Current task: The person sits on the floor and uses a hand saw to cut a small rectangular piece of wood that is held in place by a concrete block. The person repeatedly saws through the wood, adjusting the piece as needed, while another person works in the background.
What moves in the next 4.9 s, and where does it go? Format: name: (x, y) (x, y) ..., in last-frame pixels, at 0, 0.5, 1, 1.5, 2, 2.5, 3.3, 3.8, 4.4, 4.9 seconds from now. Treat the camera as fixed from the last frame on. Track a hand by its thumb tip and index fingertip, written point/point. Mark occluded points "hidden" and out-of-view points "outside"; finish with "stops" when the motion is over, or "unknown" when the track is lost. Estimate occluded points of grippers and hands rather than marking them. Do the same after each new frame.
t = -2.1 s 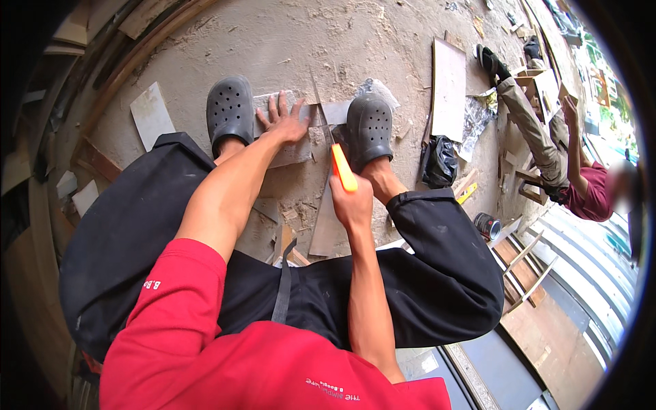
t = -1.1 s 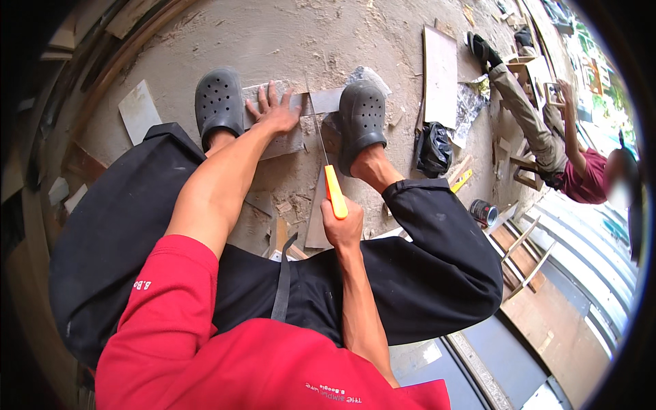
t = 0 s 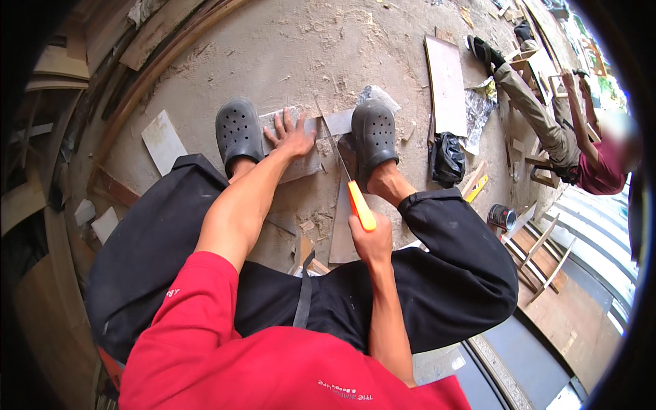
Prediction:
hand saw with orange-yellow handle: (347, 174) (342, 148) (347, 169) (344, 173) (349, 176) (344, 163) (342, 148) (347, 171) (351, 165) (408, 182)
right hand: (351, 208)/(355, 215) (349, 189)/(352, 197) (352, 209)/(355, 217) (347, 215)/(350, 221) (353, 216)/(356, 222) (349, 201)/(353, 210) (345, 188)/(349, 197) (349, 200)/(353, 209) (358, 202)/(362, 212) (409, 237)/(409, 242)

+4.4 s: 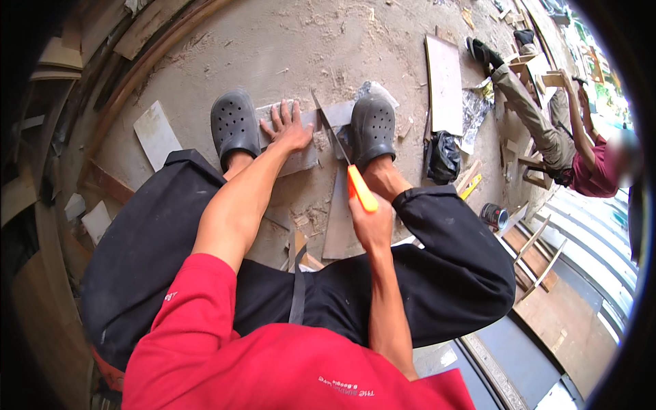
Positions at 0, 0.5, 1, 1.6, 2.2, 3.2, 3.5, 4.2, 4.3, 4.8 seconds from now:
hand saw with orange-yellow handle: (347, 160) (407, 179) (419, 184) (411, 173) (388, 147) (276, 142) (261, 149) (250, 135) stops
light wooden strip: (284, 121) (286, 121) (283, 116) (259, 110) (231, 113) (227, 145) (157, 157) (152, 156) stops
right hand: (355, 198)/(358, 207) (407, 233)/(407, 238) (416, 238)/(415, 243) (399, 222)/(396, 233) (329, 219)/(348, 202) (262, 191)/(276, 177) (257, 205)/(267, 188) (245, 195)/(251, 176) stops

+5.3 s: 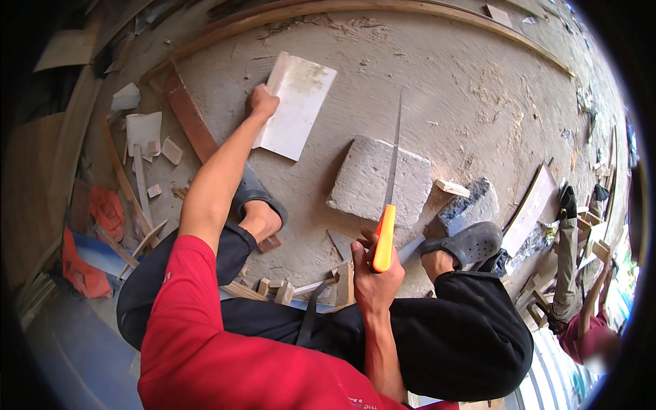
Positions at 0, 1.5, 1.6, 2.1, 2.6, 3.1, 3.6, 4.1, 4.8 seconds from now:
hand saw with orange-yellow handle: (391, 195) (404, 217) (405, 217) (398, 213) (396, 212) (393, 213) (394, 215) (396, 221) (487, 286)
light wooden strip: (269, 98) (304, 98) (308, 98) (310, 99) (310, 97) (309, 97) stops
white rectangular board: (296, 108) (325, 116) stops
left hand: (277, 101)/(271, 92) (281, 139)/(275, 133) (283, 138)/(275, 133) (285, 138)/(278, 135) (285, 138)/(278, 136) (287, 138)/(278, 136) (288, 138)/(276, 122) (293, 135)/(272, 106) (324, 161)/(311, 164)
right hand: (355, 246)/(368, 234) (371, 261)/(380, 255) (370, 262)/(380, 256) (366, 261)/(375, 255) (365, 261)/(375, 255) (364, 262)/(374, 255) (362, 262)/(372, 257) (359, 263)/(367, 258) (443, 303)/(440, 297)

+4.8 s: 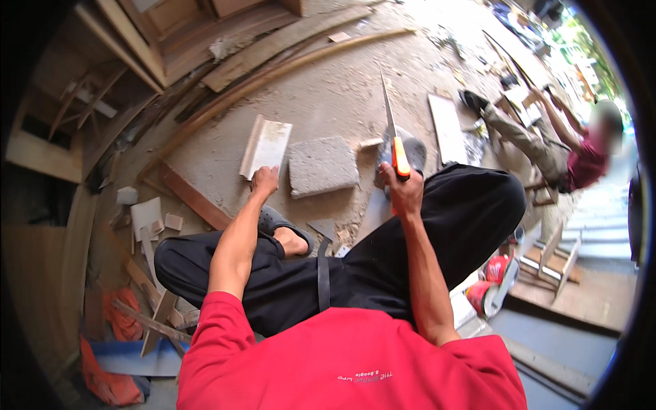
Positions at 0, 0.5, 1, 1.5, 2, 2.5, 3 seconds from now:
hand saw with orange-yellow handle: (395, 133) (408, 163) (417, 177) (408, 178) (388, 160) (363, 159) (386, 164)
dark brown wooden plank: (373, 213) (373, 213) (373, 228) (375, 215) (354, 171) (338, 163) (370, 160)
left hand: (276, 166)/(272, 178) (351, 190)/(340, 192) (381, 244)/(360, 214) (382, 234)/(366, 199) (354, 175)/(341, 156) (305, 161)/(290, 156) (250, 173)/(241, 162)
right hand: (382, 165)/(385, 172) (405, 187)/(407, 193) (410, 196)/(413, 204) (398, 198)/(404, 205) (359, 184)/(375, 185) (352, 189)/(359, 183) (378, 193)/(385, 194)

